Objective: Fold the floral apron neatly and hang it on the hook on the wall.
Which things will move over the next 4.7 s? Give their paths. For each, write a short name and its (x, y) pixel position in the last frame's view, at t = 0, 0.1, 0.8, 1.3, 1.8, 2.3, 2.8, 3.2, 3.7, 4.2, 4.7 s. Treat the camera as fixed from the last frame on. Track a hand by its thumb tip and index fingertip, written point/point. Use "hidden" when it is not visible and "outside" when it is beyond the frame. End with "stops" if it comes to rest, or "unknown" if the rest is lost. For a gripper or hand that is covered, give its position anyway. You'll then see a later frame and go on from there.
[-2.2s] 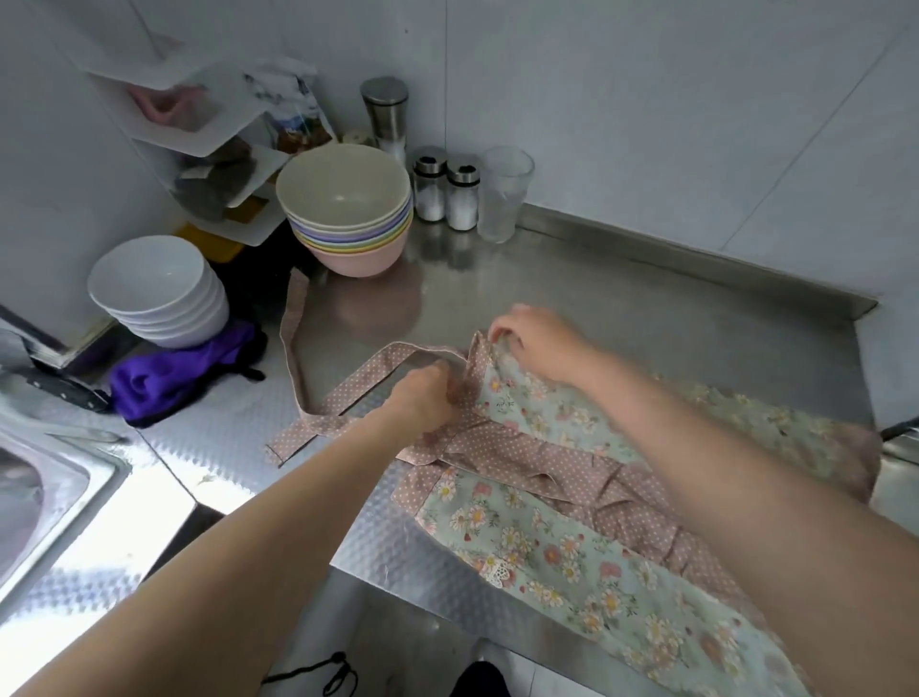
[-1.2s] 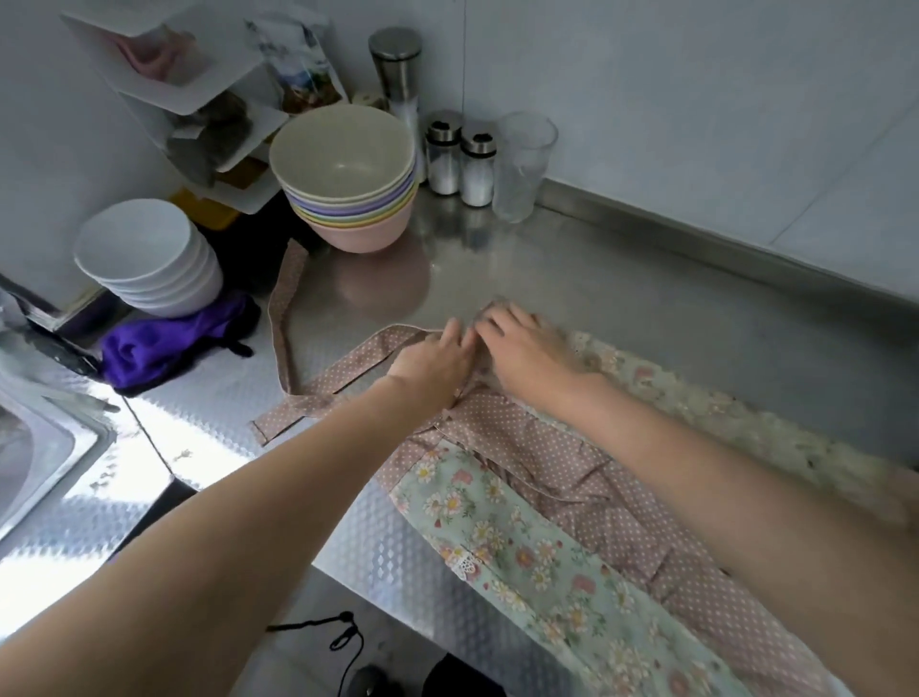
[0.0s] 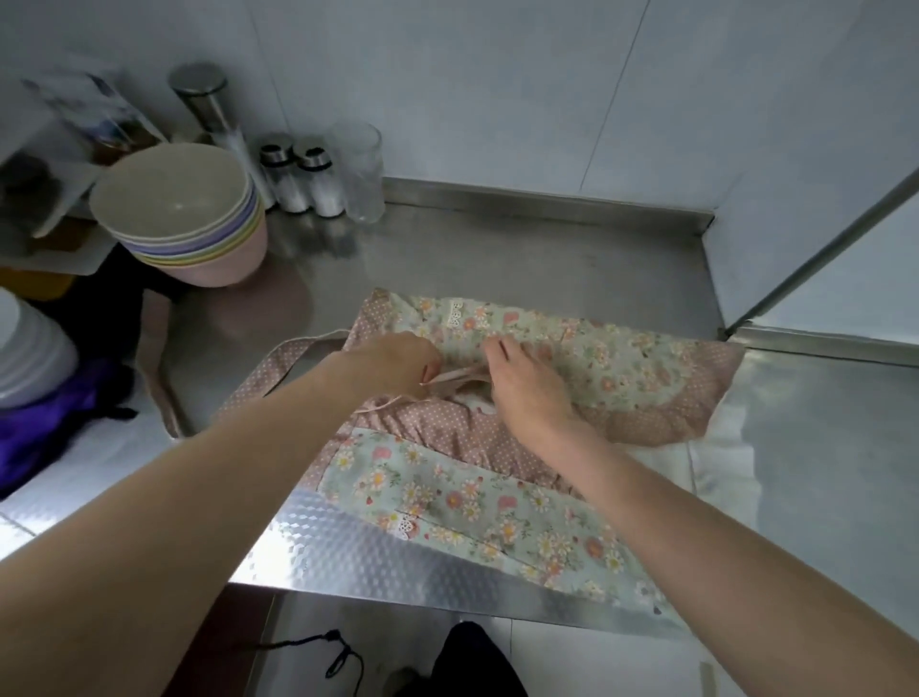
floral apron with pink dotted trim: (503, 438) (515, 440) (543, 442) (554, 449) (556, 473) (570, 434) (546, 413) (545, 417) (546, 428) (532, 430) (574, 453)
left hand: (422, 389)/(424, 379) (426, 391)/(430, 384) (496, 468)/(502, 421) (500, 449)/(485, 429) (577, 448)/(578, 418) (572, 439)/(565, 436) (572, 457)/(574, 417) (567, 458)/(569, 430) (569, 498)/(572, 448) (407, 508)/(459, 457) (407, 443)/(411, 432)
right hand: (501, 377)/(482, 332) (512, 368)/(494, 348) (597, 461)/(571, 398) (671, 419)/(656, 425) (640, 519)/(693, 532) (681, 417)/(681, 414) (672, 426)/(687, 414) (703, 455)/(683, 420) (632, 522)/(613, 463) (627, 512)/(584, 477) (667, 441)/(656, 431)

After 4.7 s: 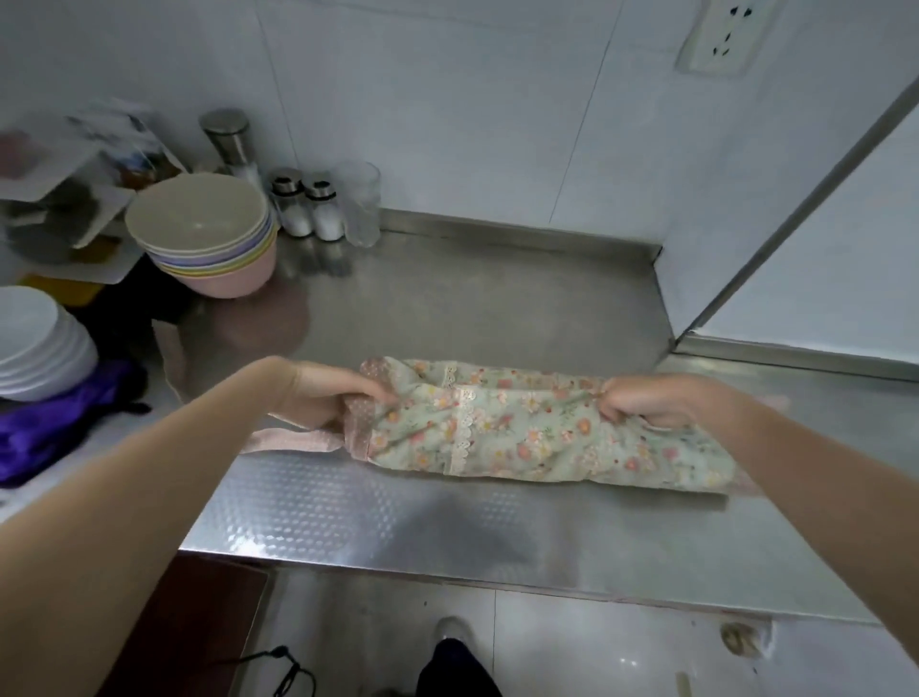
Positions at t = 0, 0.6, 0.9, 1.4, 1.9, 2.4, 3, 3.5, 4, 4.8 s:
floral apron with pink dotted trim: (546, 428) (526, 411) (526, 417) (490, 425) (490, 421) (499, 424) (497, 432) (509, 430) (517, 427) (507, 423)
left hand: (408, 416)/(408, 416) (385, 372)/(365, 386) (397, 367)/(368, 347) (359, 377)/(351, 391) (319, 401)/(303, 416) (348, 387)/(351, 377) (356, 391)/(368, 372) (382, 280)/(396, 253) (474, 356)/(484, 328) (497, 482)/(463, 434)
right hand: (623, 421)/(612, 409) (513, 360)/(525, 370) (492, 362)/(496, 361) (379, 345)/(379, 353) (385, 342)/(386, 356) (379, 362)/(370, 360) (382, 371)/(380, 371) (470, 289)/(480, 296) (513, 319)/(499, 298) (563, 474)/(554, 478)

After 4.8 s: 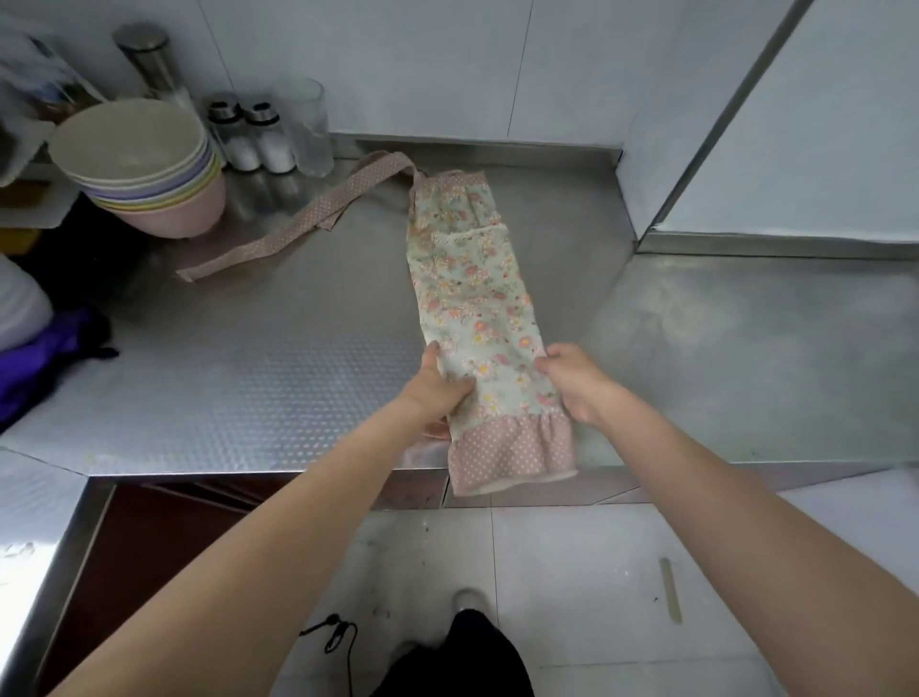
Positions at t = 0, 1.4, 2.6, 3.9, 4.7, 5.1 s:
left hand: (473, 377)/(437, 341) (471, 442)/(474, 419) (450, 423)/(442, 422) (483, 451)/(510, 390) (444, 372)/(442, 389) (431, 357)/(425, 382)
right hand: (536, 366)/(527, 369) (550, 438)/(530, 425) (531, 432)/(529, 426) (500, 439)/(503, 371) (525, 362)/(529, 387) (532, 342)/(538, 369)

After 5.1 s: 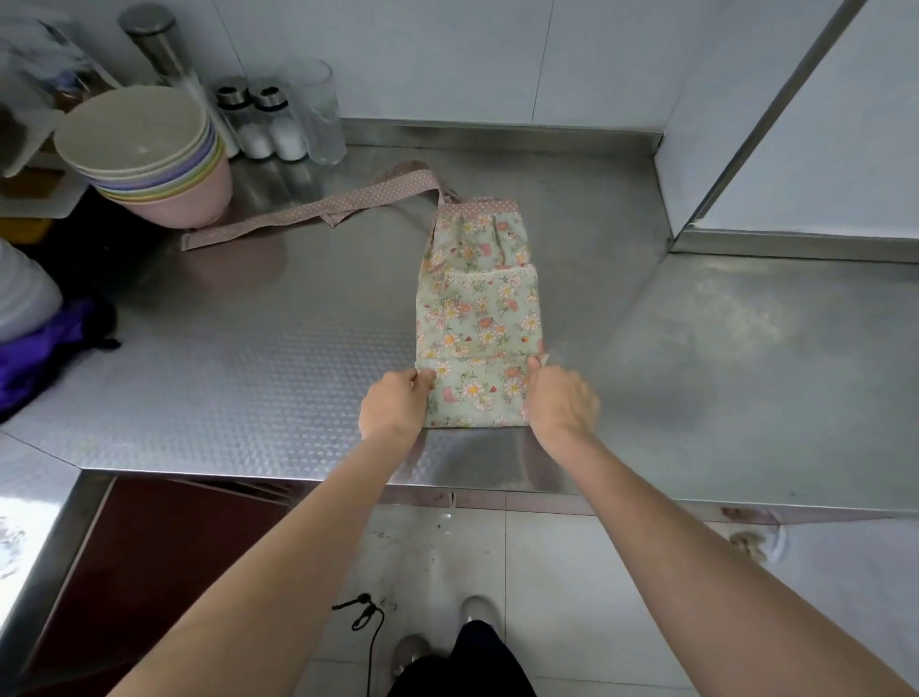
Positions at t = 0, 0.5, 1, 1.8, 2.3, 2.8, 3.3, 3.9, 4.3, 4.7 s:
floral apron with pink dotted trim: (480, 316) (479, 318) (474, 318) (460, 353) (461, 351) (462, 370) (472, 367) (478, 404) (467, 385) (467, 383)
left hand: (427, 365)/(421, 391) (455, 363)/(441, 321) (465, 430)/(489, 363) (418, 385)/(396, 420) (455, 442)/(448, 358) (430, 389)/(421, 392) (456, 418)/(461, 349) (463, 405)/(447, 378) (462, 371)/(425, 336) (461, 374)/(435, 336)
right hand: (539, 353)/(546, 381) (541, 358)/(540, 368) (523, 415)/(512, 349) (524, 367)/(532, 392) (497, 408)/(494, 353) (483, 398)/(500, 373) (508, 387)/(503, 336) (491, 400)/(506, 395) (485, 348)/(494, 328) (391, 334)/(410, 327)

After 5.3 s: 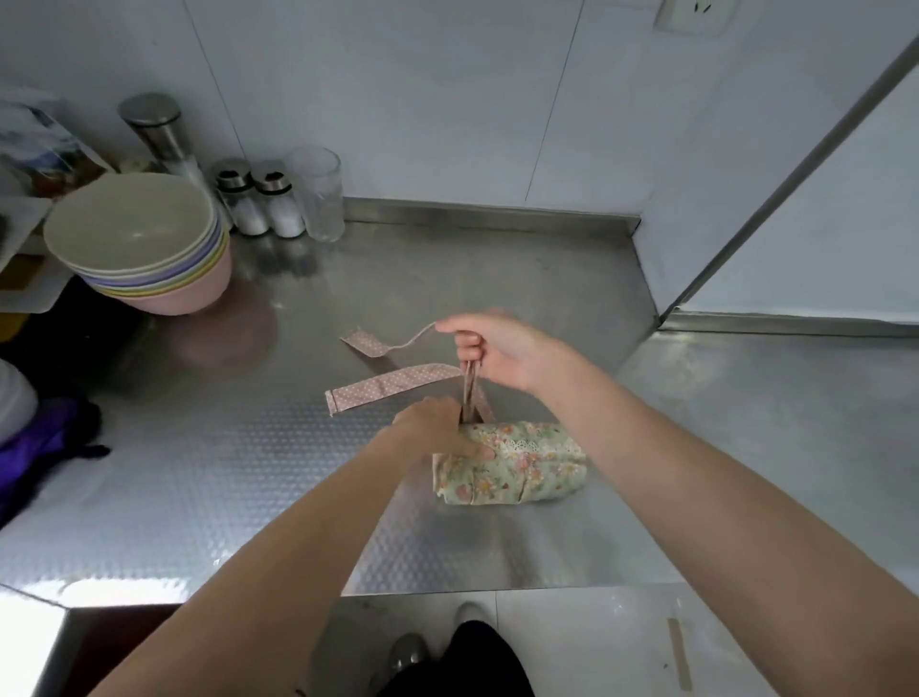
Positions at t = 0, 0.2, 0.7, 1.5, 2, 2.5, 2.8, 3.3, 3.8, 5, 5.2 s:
floral apron with pink dotted trim: (510, 463) (513, 445) (491, 359) (497, 436) (490, 464) (494, 345) (499, 361) (501, 406) (486, 309) (485, 463) (486, 463)
left hand: (493, 453)/(454, 427) (496, 437)/(470, 418) (464, 357)/(455, 361) (472, 417)/(472, 388) (467, 435)/(486, 396) (447, 341)/(468, 315) (462, 373)/(479, 353) (456, 390)/(482, 356) (434, 315)/(429, 291) (468, 455)/(463, 435) (470, 453)/(449, 433)
right hand: (436, 333)/(448, 330) (496, 275)/(505, 283) (564, 395)/(568, 393) (495, 369)/(504, 391) (530, 391)/(473, 375) (534, 351)/(511, 355) (527, 331)/(510, 316) (553, 275)/(541, 262) (543, 290)/(539, 299) (512, 339)/(482, 361) (477, 394)/(455, 383)

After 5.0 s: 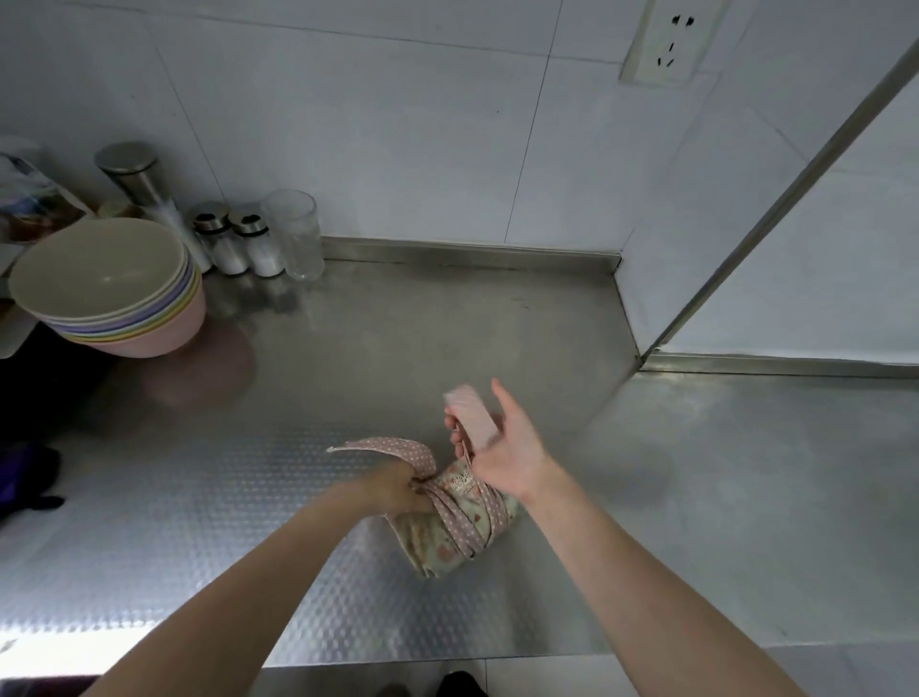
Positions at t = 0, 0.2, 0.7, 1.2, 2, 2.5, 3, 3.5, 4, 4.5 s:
floral apron with pink dotted trim: (452, 517) (454, 517) (457, 516) (465, 501) (454, 503) (465, 500) (474, 489) (475, 488) (501, 494) (493, 459)
left hand: (437, 507)/(434, 484) (437, 507)/(420, 482) (437, 441)/(447, 450) (435, 436)/(447, 453) (448, 434)/(445, 442) (460, 429)/(464, 431) (476, 395)/(482, 413) (466, 419)/(478, 425) (478, 415)/(491, 414) (452, 442)/(469, 435)
right hand: (482, 386)/(449, 411) (445, 444)/(424, 431) (422, 416)/(423, 435) (449, 429)/(462, 443) (433, 445)/(432, 457) (470, 409)/(474, 434) (477, 403)/(481, 405) (468, 424)/(459, 419) (480, 445)/(481, 445) (492, 466)/(486, 431)

